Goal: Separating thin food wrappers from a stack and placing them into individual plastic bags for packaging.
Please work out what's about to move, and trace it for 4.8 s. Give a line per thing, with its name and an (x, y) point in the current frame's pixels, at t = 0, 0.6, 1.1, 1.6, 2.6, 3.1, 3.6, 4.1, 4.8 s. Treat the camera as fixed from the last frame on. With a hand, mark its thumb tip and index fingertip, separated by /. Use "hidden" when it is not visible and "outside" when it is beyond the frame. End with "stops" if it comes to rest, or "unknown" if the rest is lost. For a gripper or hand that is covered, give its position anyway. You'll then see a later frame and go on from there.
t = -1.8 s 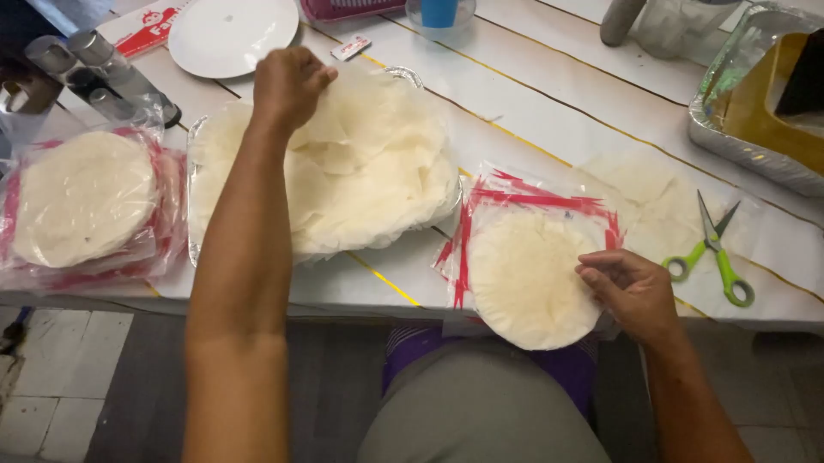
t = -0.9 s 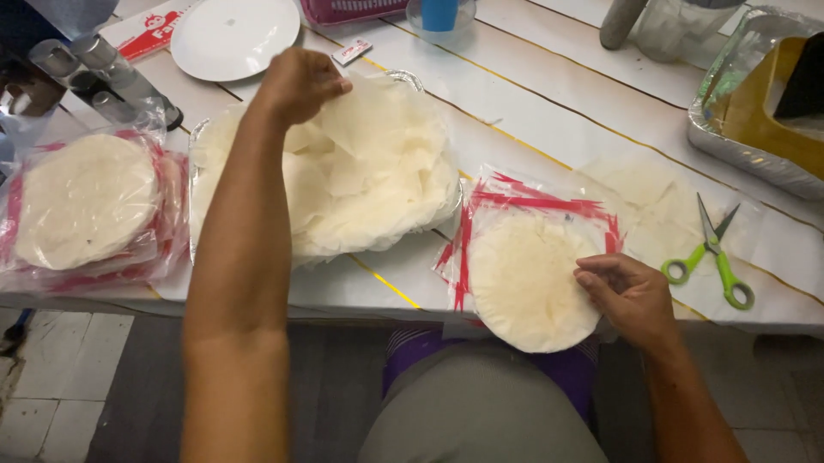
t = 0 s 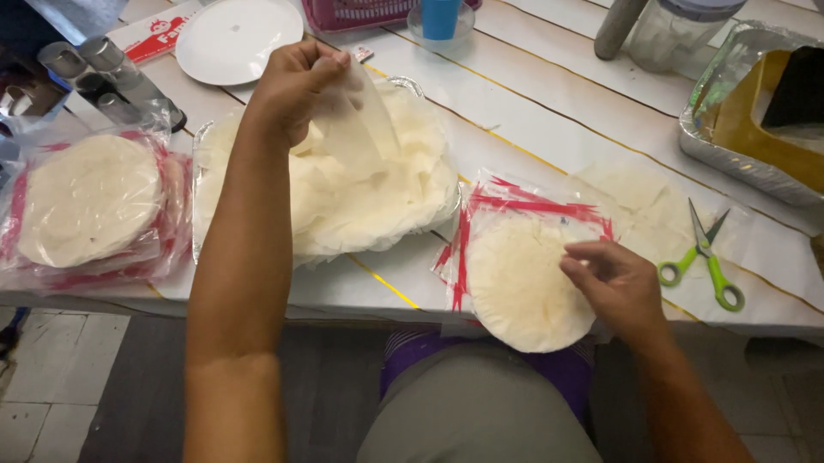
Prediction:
thin round translucent wrapper: (354, 113) (362, 125) (344, 139) (345, 135) (335, 108) (351, 101) (328, 106) (349, 124) (349, 121)
left hand: (348, 53)/(339, 66) (337, 53)/(327, 71) (315, 97)/(306, 94) (347, 87)/(339, 90) (324, 57)/(323, 62) (338, 47)/(339, 55) (322, 41)/(320, 42) (345, 74)/(343, 79) (338, 75)/(330, 57)
right hand: (564, 264)/(566, 251) (418, 192)/(418, 149) (391, 173)/(386, 146) (385, 142)/(378, 114) (568, 233)/(576, 210) (566, 241)/(574, 216) stops

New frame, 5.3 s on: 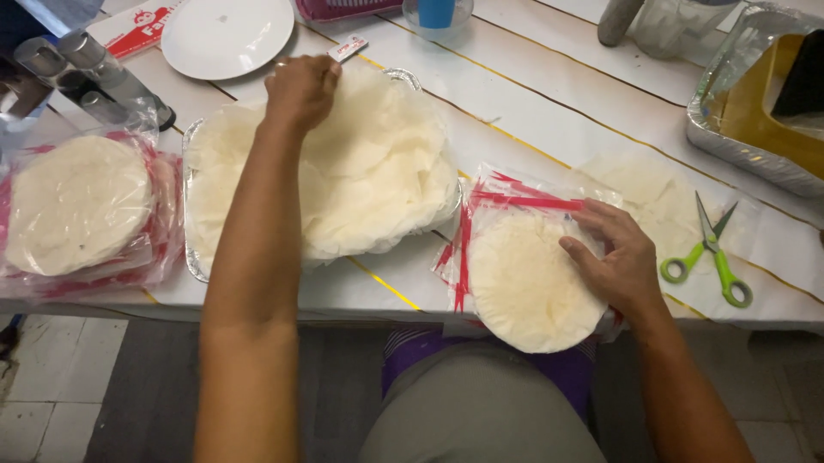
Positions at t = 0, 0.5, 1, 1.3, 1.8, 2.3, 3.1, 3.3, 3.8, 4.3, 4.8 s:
thin round translucent wrapper: (345, 118) (348, 128) (348, 128) (352, 128) (339, 99) (385, 127) (393, 131) stops
left hand: (334, 66)/(337, 78) (309, 114)/(299, 105) (336, 180)/(339, 139) (331, 155)/(337, 145) (305, 53)/(304, 63) (383, 67)/(377, 73) (402, 83)/(370, 60) (414, 80)/(389, 92) (407, 70)/(400, 76) (362, 136)/(367, 129) (359, 124)/(361, 96)

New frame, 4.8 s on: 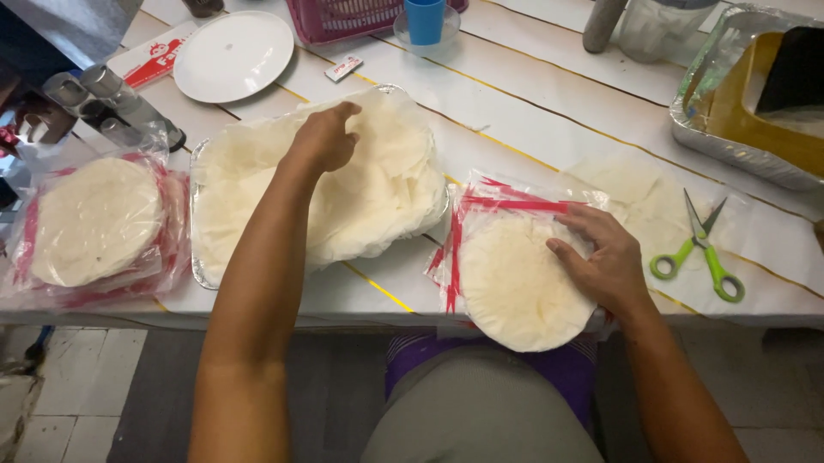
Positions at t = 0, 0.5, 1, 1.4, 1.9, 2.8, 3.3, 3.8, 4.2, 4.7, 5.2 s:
left hand: (354, 137)/(355, 111) (384, 164)/(385, 104) (479, 362)/(483, 343) (483, 353)/(488, 340) (476, 341)/(485, 332) (482, 329)/(484, 330) (491, 336)/(491, 329) (491, 331)/(491, 330) (488, 333)/(489, 332) (464, 326)/(467, 327) (475, 335)/(474, 333)
right hand: (552, 241)/(557, 216) (576, 225)/(585, 210) (548, 337)/(559, 289) (541, 330)/(535, 321) (518, 349)/(525, 332) (518, 342)/(520, 321) (516, 341)/(518, 315) (507, 341)/(512, 313) (517, 349)/(524, 317) (539, 344)/(548, 316) (543, 335)/(548, 305)

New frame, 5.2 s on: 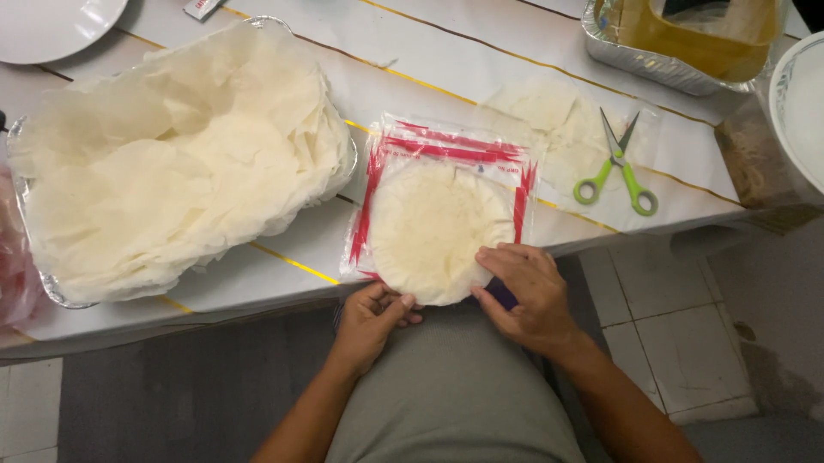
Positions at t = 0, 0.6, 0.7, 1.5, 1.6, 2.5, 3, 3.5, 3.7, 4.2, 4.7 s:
stack of round wrappers: (440, 233) (441, 235) (441, 237) (445, 234) (445, 234) (448, 213) stops
clear plastic bag with red border: (453, 152) (453, 154) (456, 157) (489, 164) (490, 164) (502, 155) stops
left hand: (411, 298)/(412, 294) (419, 310)/(414, 300) (419, 321)/(413, 311) (408, 293)/(393, 284) (408, 292)/(394, 283) (427, 295)/(433, 290) (428, 292)/(432, 290) (423, 294)/(423, 281) stops
right hand: (475, 288)/(476, 257) (479, 264)/(474, 263) (475, 262)/(472, 262) (449, 273)/(456, 261) (444, 275)/(453, 260) (439, 253)/(445, 252) (438, 245)/(445, 246) (420, 255)/(427, 251) (424, 245)/(428, 245) (433, 223)/(438, 225) (429, 222)/(438, 210)

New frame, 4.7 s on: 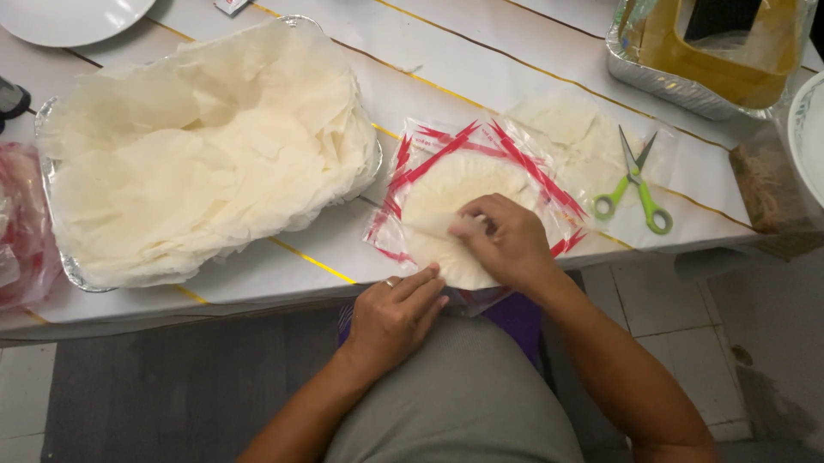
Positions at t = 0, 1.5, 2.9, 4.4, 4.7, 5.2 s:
left hand: (443, 295)/(444, 284) (455, 294)/(446, 287) (452, 290)/(445, 273) (435, 282)/(432, 258) (439, 286)/(436, 260) (440, 287)/(437, 263)
right hand: (452, 226)/(460, 215) (455, 235)/(452, 227) (444, 218)/(449, 218) (456, 249)/(462, 207) (464, 236)/(462, 218) (454, 233)/(453, 222)

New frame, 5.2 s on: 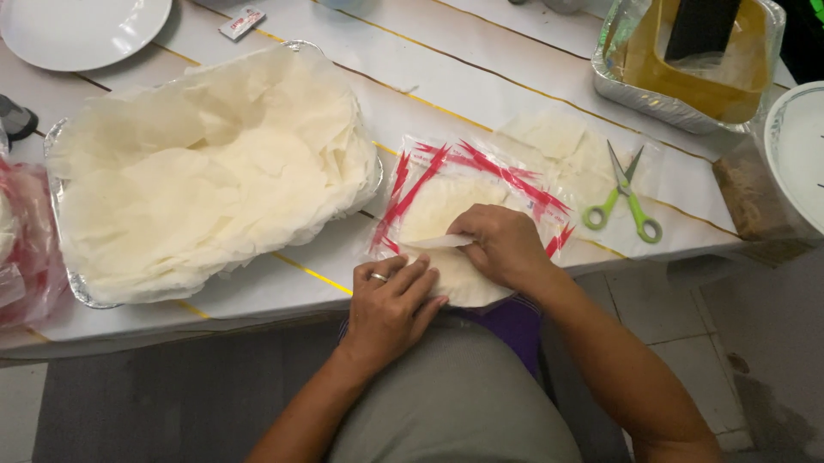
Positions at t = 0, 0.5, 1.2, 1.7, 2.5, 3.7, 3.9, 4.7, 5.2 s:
thin round translucent wrapper: (451, 226) (448, 226) (444, 225) (444, 225) (448, 222) (442, 220) (443, 220) (457, 223) (472, 220)
left hand: (442, 297)/(438, 273) (445, 296)/(439, 274) (444, 296)/(439, 275) (446, 295)/(439, 276) (447, 297)/(442, 268) (443, 295)/(434, 269) (443, 294)/(433, 271) (443, 293)/(434, 270) (458, 268)/(455, 228)
right hand: (454, 244)/(453, 233) (442, 247)/(442, 230) (436, 220)/(440, 218) (443, 206)/(447, 215) (446, 226)/(444, 220) (441, 219)/(440, 216) (442, 213)/(446, 215) (479, 258)/(476, 222) (483, 238)/(484, 230)

